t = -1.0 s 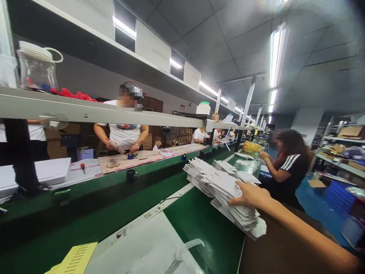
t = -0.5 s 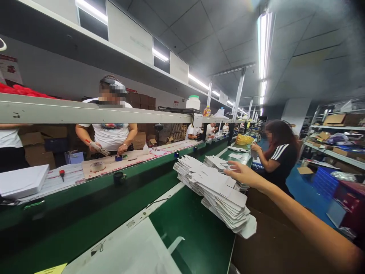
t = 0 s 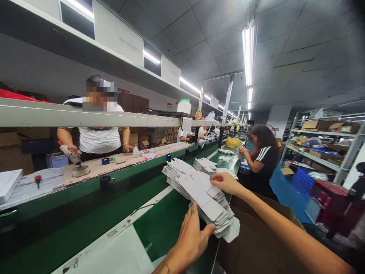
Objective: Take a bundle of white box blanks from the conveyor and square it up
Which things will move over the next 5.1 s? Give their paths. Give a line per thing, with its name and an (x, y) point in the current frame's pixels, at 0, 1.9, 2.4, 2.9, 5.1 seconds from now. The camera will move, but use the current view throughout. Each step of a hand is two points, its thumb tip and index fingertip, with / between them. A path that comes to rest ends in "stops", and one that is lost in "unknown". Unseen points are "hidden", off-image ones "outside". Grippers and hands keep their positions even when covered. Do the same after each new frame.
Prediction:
right hand: (209, 180)/(210, 180) (205, 190)/(208, 184) (205, 188)/(209, 181) (206, 191)/(211, 188) (228, 200)/(230, 201)

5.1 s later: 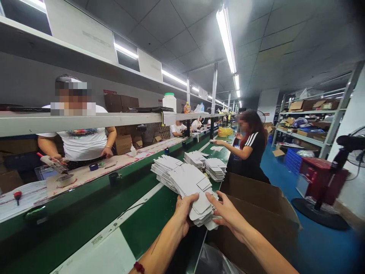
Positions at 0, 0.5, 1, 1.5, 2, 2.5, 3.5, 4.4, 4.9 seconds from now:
bundle of white box blanks: (193, 191) (192, 190) (191, 190) (189, 191) (171, 192) outside outside outside outside
right hand: (208, 190)/(214, 190) (214, 182)/(215, 185) (197, 174)/(196, 178) (193, 174)/(195, 172) (180, 184)/(183, 170) outside/(141, 230) outside/(82, 272) outside/(133, 264) outside

